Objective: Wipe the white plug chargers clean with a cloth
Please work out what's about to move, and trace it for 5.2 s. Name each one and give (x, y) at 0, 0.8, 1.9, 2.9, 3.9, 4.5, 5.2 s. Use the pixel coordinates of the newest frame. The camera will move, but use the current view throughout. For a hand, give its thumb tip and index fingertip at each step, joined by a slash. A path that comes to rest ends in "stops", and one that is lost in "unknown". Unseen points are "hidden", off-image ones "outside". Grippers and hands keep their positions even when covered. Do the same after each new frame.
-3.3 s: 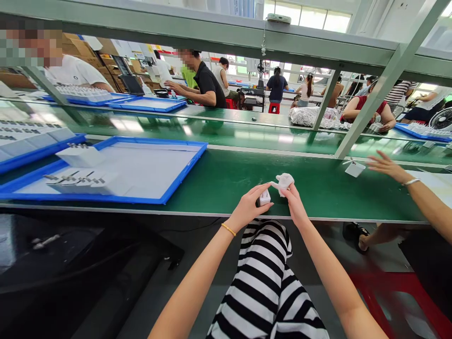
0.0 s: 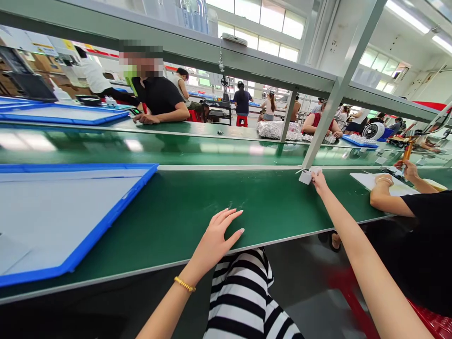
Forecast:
crumpled white cloth: (316, 172) (238, 199) (254, 213) (229, 203) (235, 210) (235, 213) (253, 209)
white plug charger: (306, 176) (225, 240) (215, 232) (206, 233) (213, 244) (214, 246) (227, 241)
left hand: (240, 228)/(242, 213) (236, 230)/(230, 199) (234, 226)/(214, 195) (237, 225)/(219, 197) (240, 227)/(235, 207) (241, 228)/(238, 211) (241, 230)/(239, 212)
right hand: (309, 169)/(311, 168) (240, 208)/(232, 204) (251, 213)/(257, 223) (236, 207)/(232, 211) (243, 213)/(237, 218) (244, 216)/(240, 223) (250, 214)/(251, 215)

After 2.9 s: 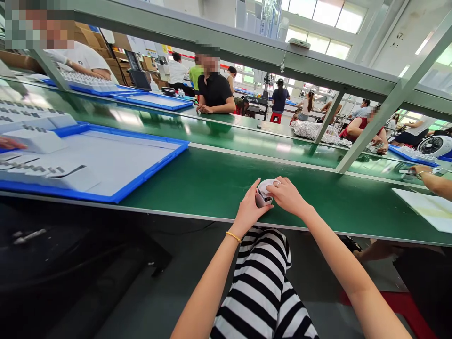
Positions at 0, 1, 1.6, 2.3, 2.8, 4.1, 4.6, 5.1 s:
crumpled white cloth: (267, 186) (271, 193) (271, 195) (286, 196) stops
white plug charger: (76, 180) (76, 180) (76, 180) (76, 180) (76, 180) (76, 180) (76, 180) (140, 185)
white plug charger: (262, 198) (268, 204) (269, 205) (269, 205) (262, 196) (176, 188) (174, 184) (166, 186)
left hand: (271, 206)/(260, 180) (274, 208)/(273, 190) (275, 209)/(274, 194) (274, 210)/(275, 195) (266, 206)/(263, 183) (181, 193)/(162, 174) (180, 189)/(164, 171) (176, 191)/(136, 170)
right hand: (272, 191)/(268, 194) (277, 197)/(271, 200) (278, 200)/(274, 204) (284, 199)/(282, 201) stops

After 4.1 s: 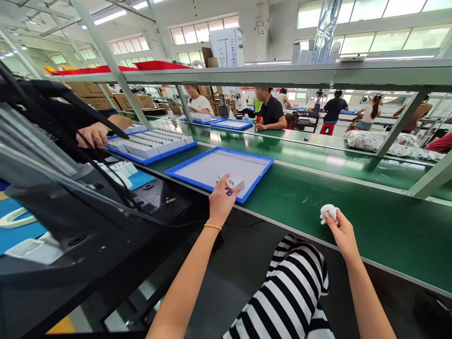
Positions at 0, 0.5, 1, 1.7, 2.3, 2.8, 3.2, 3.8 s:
white plug charger: (222, 184) (222, 184) (217, 180) (222, 180) (197, 168) (179, 164) (178, 161) (171, 160)
white plug charger: (235, 186) (233, 183) (229, 183) (228, 181) (201, 168) (185, 165) (184, 163) (178, 161)
left hand: (238, 189)/(229, 174) (238, 187)/(230, 173) (235, 188)/(217, 170) (234, 187)/(216, 168) (210, 175)/(193, 157) (196, 172)/(174, 155) (192, 170)/(166, 156) (204, 172)/(197, 164)

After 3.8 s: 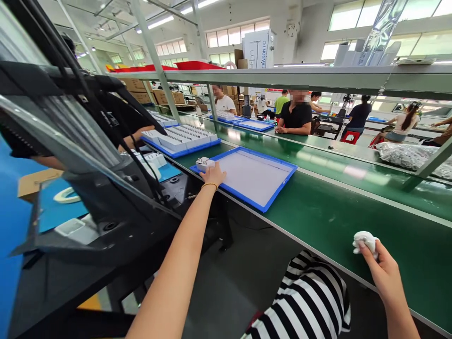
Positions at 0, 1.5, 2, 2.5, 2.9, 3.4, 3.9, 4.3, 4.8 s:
crumpled white cloth: (364, 242) hidden outside outside (404, 231) (348, 233) (346, 227) (335, 214) (328, 214)
white plug charger: hidden outside outside outside (417, 246) (331, 227) (325, 224) stops

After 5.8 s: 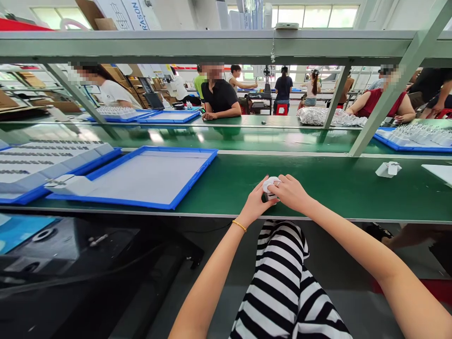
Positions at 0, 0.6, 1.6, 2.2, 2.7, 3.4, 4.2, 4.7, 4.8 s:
crumpled white cloth: (271, 185) (269, 187) (403, 160) (369, 160) (305, 170) (298, 180) (285, 183) stops
white plug charger: (270, 195) (270, 198) (266, 189) (261, 187) stops
white plug charger: (388, 169) (388, 169) hidden (362, 168) (307, 181) (287, 195) (284, 196) stops
left hand: (277, 200)/(275, 182) (276, 199)/(274, 189) (273, 193)/(267, 181) (265, 188)/(260, 177) (274, 198)/(274, 187) (287, 203)/(278, 179) (290, 206)/(283, 182) stops
right hand: (276, 189)/(272, 191) (276, 191)/(270, 193) (381, 161)/(399, 158) (362, 164)/(365, 160) (304, 180)/(305, 178) (297, 181)/(298, 187) (285, 191)/(287, 191) (289, 188)/(285, 191) (289, 188)/(285, 191)

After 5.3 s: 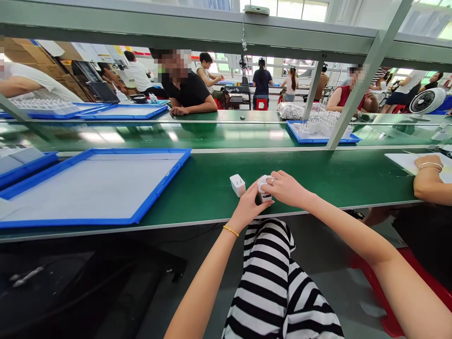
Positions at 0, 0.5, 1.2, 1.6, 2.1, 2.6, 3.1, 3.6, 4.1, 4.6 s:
crumpled white cloth: (264, 182) (266, 184) (266, 185) (266, 185) (266, 189) (266, 190) (267, 188) (267, 189) (253, 173) (256, 170)
white plug charger: (265, 194) (266, 196) (266, 197) (266, 196) (267, 200) (267, 200) (268, 199) (268, 199) (254, 186) (248, 183)
left hand: (272, 201)/(267, 181) (273, 202)/(270, 187) (273, 203)/(270, 186) (273, 202)/(269, 187) (273, 206)/(272, 191) (274, 206)/(273, 191) (274, 206)/(273, 191) (274, 205)/(272, 189) (248, 193)/(233, 175) (260, 189)/(234, 166)
right hand: (271, 187)/(265, 190) (271, 191)/(268, 193) (271, 190)/(268, 193) (271, 190)/(269, 194) (272, 195)/(270, 198) (273, 194)/(270, 197) (273, 194)/(269, 196) (274, 193)/(271, 196) (256, 179)/(255, 179) (255, 167)/(255, 173)

